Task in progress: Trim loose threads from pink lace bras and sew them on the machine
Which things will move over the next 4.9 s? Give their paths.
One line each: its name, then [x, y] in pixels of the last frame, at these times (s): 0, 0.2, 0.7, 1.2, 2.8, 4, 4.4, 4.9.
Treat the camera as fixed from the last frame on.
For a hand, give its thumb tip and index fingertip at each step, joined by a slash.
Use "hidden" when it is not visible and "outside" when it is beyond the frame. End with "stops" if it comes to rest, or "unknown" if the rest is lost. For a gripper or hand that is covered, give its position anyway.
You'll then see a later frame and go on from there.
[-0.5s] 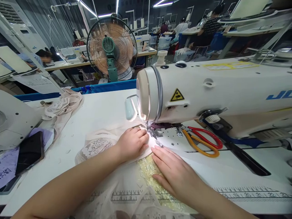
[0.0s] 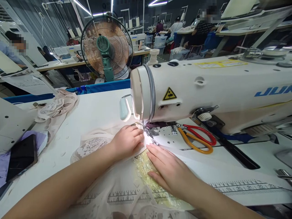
pink lace bra: [99, 147] [99, 149] [98, 146] [98, 142] [107, 116] stops
pink lace bra: hidden hidden hidden hidden outside [99, 151] [94, 147] [97, 142]
left hand: [144, 143]/[145, 138] [147, 157]/[149, 148] [141, 147]/[147, 146] [140, 143]/[144, 141] outside [81, 136]/[84, 134] [132, 149]/[135, 148] [147, 154]/[145, 142]

